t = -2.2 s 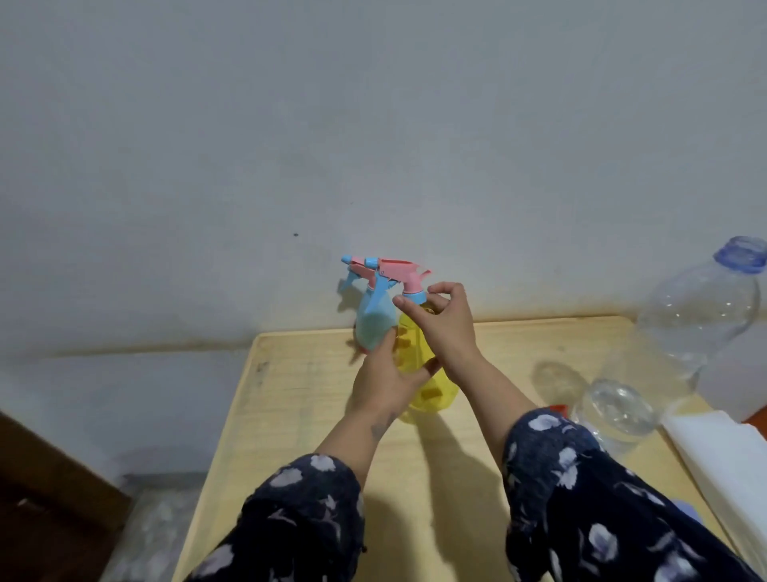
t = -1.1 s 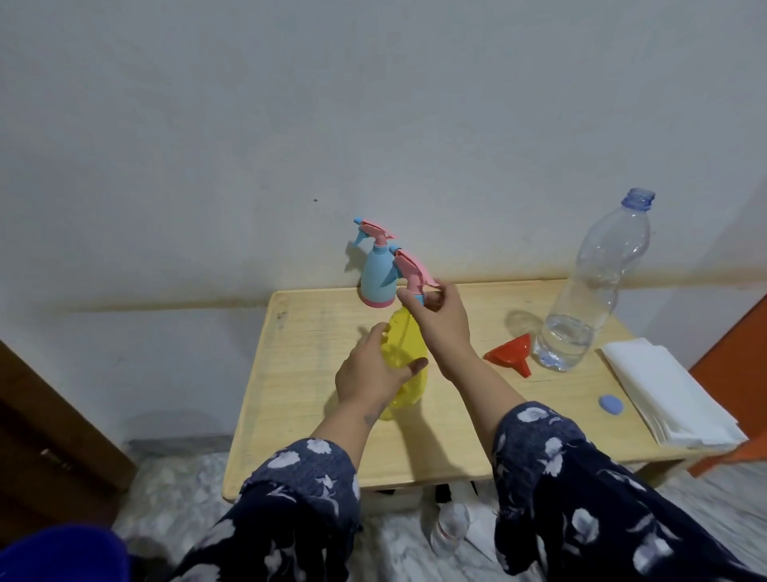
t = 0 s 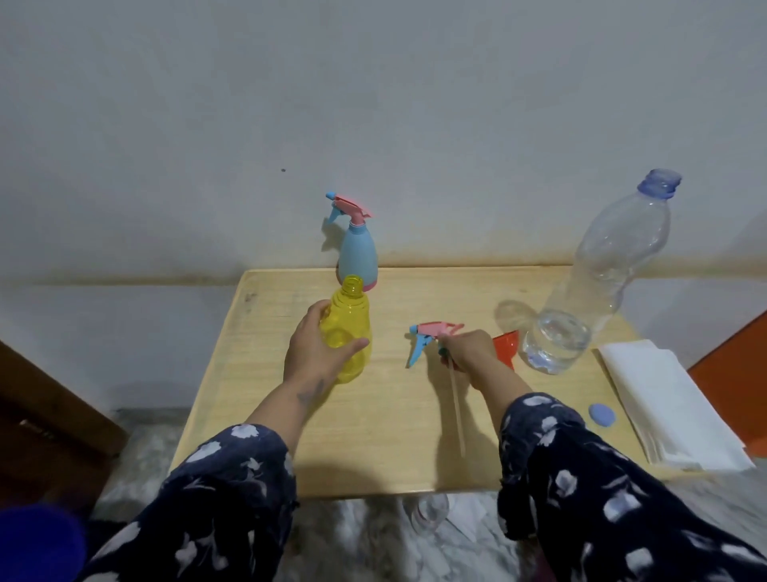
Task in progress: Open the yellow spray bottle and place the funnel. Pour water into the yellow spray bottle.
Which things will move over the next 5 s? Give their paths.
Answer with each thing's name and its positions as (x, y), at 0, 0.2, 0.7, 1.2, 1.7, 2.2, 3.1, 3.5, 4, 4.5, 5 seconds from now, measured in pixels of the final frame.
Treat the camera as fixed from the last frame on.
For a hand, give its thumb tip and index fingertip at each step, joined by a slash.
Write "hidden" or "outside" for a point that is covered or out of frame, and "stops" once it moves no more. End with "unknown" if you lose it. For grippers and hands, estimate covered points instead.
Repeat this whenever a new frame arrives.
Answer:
yellow spray bottle: (348, 330) (354, 329) (372, 327) (374, 333) (376, 331) (377, 339) (380, 344) stops
pink and blue spray head with tube: (434, 332) (431, 342) (427, 348) stops
red funnel: (506, 347) (506, 347) (497, 348) (489, 331) (413, 233) (386, 274) (377, 284) stops
clear plastic water bottle: (603, 275) (603, 275) (603, 275) (603, 275) (603, 275) (603, 275) (603, 274) (581, 269) (518, 304) (542, 317) (565, 338)
left hand: (367, 340)/(333, 304) (375, 338)/(340, 304) (393, 336)/(358, 302) (396, 342)/(360, 307) (397, 345)/(367, 305) (397, 347)/(362, 313) (395, 356)/(360, 320) (396, 358)/(364, 321) (392, 354)/(353, 322) stops
right hand: (438, 334)/(439, 353) (439, 343)/(444, 359) (478, 350)/(526, 335) (470, 332)/(509, 319) (400, 240)/(438, 228) (365, 299)/(407, 271) (543, 310)/(643, 282) (542, 310)/(611, 268) (523, 338)/(520, 254) (548, 335)/(516, 252) (554, 340)/(503, 258)

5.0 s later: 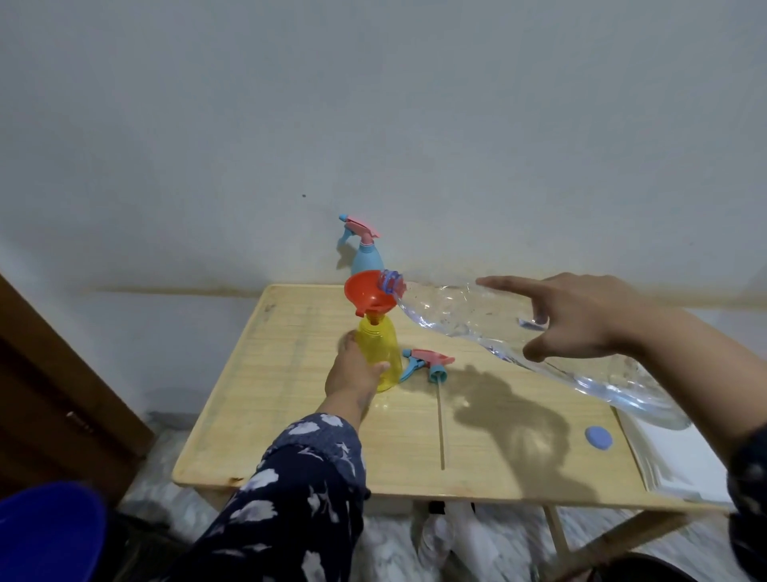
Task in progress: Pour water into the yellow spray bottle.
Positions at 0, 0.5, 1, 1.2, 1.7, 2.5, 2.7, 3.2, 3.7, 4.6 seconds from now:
clear plastic water bottle: (527, 340) (511, 346) (512, 351) (514, 349) (516, 348) (510, 326) (539, 292) (566, 275) (553, 272) (553, 272)
right hand: (522, 344)/(475, 267) (516, 358)/(473, 278) (521, 359)/(478, 280) (521, 359)/(479, 279) (526, 357)/(481, 276) (509, 362)/(525, 278) (521, 333)/(571, 265) (527, 313)/(582, 287) (504, 352)/(581, 324) (341, 311)/(401, 275)

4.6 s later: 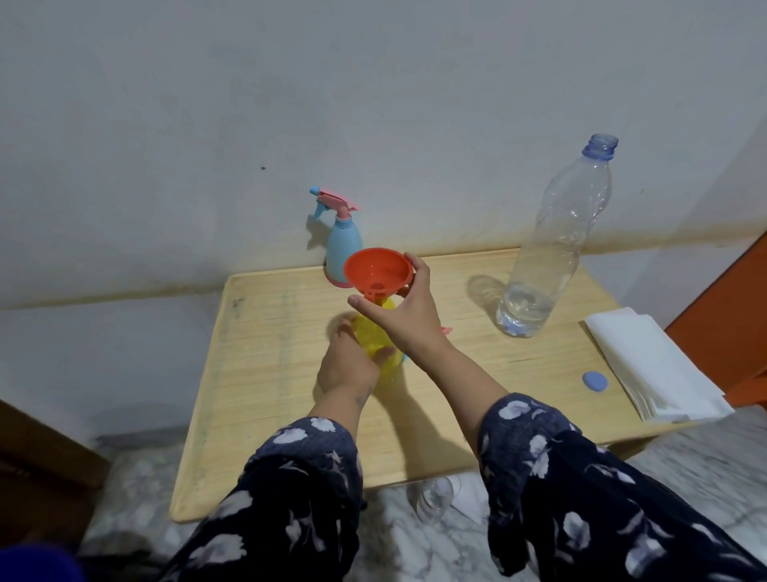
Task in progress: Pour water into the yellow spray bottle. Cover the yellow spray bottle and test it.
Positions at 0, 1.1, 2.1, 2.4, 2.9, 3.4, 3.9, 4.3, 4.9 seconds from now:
yellow spray bottle: (376, 338) (379, 334) (378, 332) (380, 330) (348, 339) (362, 375) (385, 362) (400, 326) (403, 290)
pink and blue spray head with tube: (445, 331) (445, 331) (445, 331) (426, 332) (405, 280) (399, 140) (423, 108) (414, 151) (408, 186)
red funnel: (379, 272) (380, 257) (474, 309) (479, 321) stops
left hand: (387, 344)/(352, 322) (391, 344)/(350, 315) (392, 345)/(352, 316) (400, 335)/(361, 300) (368, 336)/(336, 297) (393, 370)/(371, 323) (416, 358)/(387, 309) (429, 322)/(402, 286) (429, 279)/(405, 250)
right hand: (348, 298)/(404, 250) (361, 281)/(410, 236) (447, 317)/(496, 304) (437, 337)/(449, 355) (406, 291)/(425, 295) (397, 165)/(412, 171) (422, 138)/(439, 144) (415, 181)/(429, 182) (403, 219)/(399, 218)

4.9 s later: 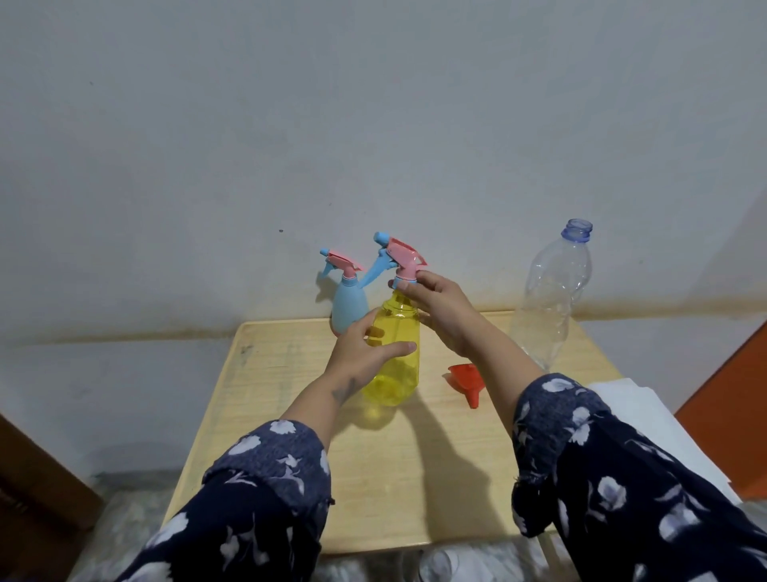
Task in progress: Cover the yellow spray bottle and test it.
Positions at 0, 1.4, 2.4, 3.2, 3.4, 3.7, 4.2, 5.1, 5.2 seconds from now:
yellow spray bottle: (393, 350) (387, 358) (393, 360) (422, 451) (463, 561) outside outside outside (436, 532)
pink and blue spray head with tube: (401, 257) (408, 273) (409, 273) (449, 337) (463, 421) (500, 487) (456, 536) (433, 435) (433, 392)
left hand: (417, 342)/(398, 312) (415, 351)/(382, 311) (420, 348)/(379, 313) (391, 407)/(390, 406) (350, 439)/(354, 434) (339, 476)/(344, 466) (331, 542)/(340, 533) (433, 537)/(408, 504) (458, 556)/(415, 471)
right hand: (394, 286)/(392, 283) (388, 288)/(396, 251) (393, 289)/(395, 257) (436, 329)/(436, 315) (448, 412)/(442, 402) (482, 467)/(478, 464) (433, 510)/(427, 509) (415, 419)/(407, 402) (416, 381)/(408, 362)

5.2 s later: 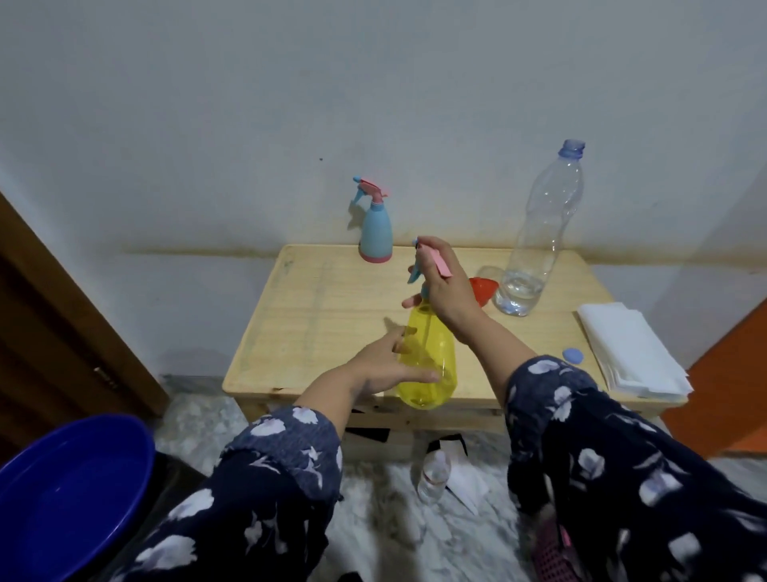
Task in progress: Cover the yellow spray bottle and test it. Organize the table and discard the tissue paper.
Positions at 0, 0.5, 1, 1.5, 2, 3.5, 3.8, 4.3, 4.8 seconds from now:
yellow spray bottle: (427, 358) (426, 260) (427, 238) stops
pink and blue spray head with tube: (433, 260) (427, 190) (429, 188) (426, 182) stops
clear plastic water bottle: (541, 229) (541, 229) (541, 229) (541, 229) (541, 229) (548, 228) (546, 226) (557, 221) (548, 221)
blue bottle cap: (573, 355) hidden hidden hidden hidden (585, 140) (578, 140) (585, 143) (574, 148)
left hand: (442, 375)/(417, 335) (439, 279)/(415, 251) (425, 248)/(414, 228) (419, 255)/(408, 232) (521, 231)/(496, 218) (560, 230)/(529, 198) (557, 228)/(525, 198) (562, 241)/(517, 197) (494, 291)/(451, 285)
right hand: (420, 248)/(416, 241) (407, 248)/(434, 244) (422, 233)/(430, 218) (429, 235)/(449, 220) (525, 306)/(514, 301) (562, 145)/(590, 149) (559, 145)/(550, 151) (555, 159)/(577, 150) (510, 271)/(559, 237)

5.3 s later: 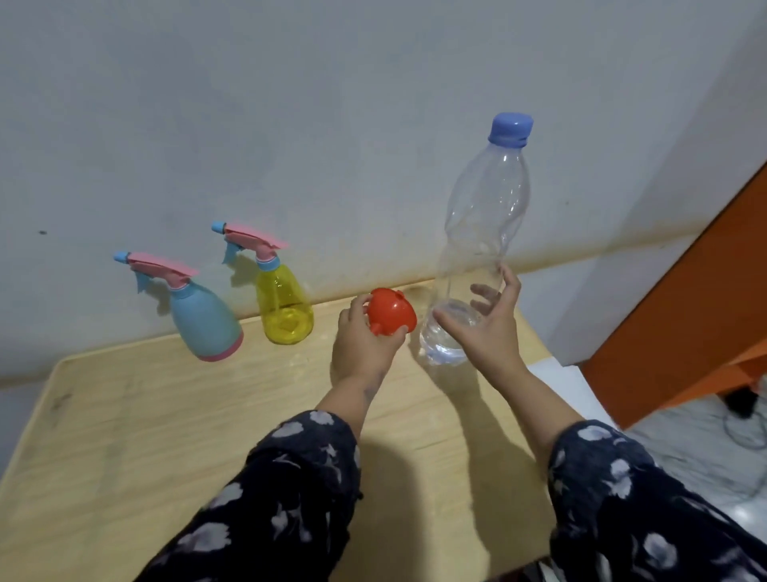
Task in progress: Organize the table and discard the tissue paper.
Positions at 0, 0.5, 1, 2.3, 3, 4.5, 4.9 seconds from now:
red funnel: (389, 312) (422, 294) (420, 295) (413, 298) stops
clear plastic water bottle: (477, 242) (479, 196) (477, 195) (477, 204) stops
blue bottle cap: (511, 128) (504, 104) stops
white tissue sheet: (573, 390) (573, 390) (573, 390) (573, 433) (598, 435) (463, 409) (244, 440)
left hand: (410, 327)/(376, 296) (433, 301)/(407, 277) (431, 301)/(397, 273) (567, 460)/(547, 424) (627, 481)/(563, 405) (345, 367)/(354, 350) (191, 443)/(163, 400)
right hand: (434, 309)/(494, 262) (453, 260)/(492, 216) (449, 269)/(496, 213) (612, 440)/(610, 449) (622, 421)/(604, 400) (494, 342)/(458, 331) (309, 429)/(284, 384)

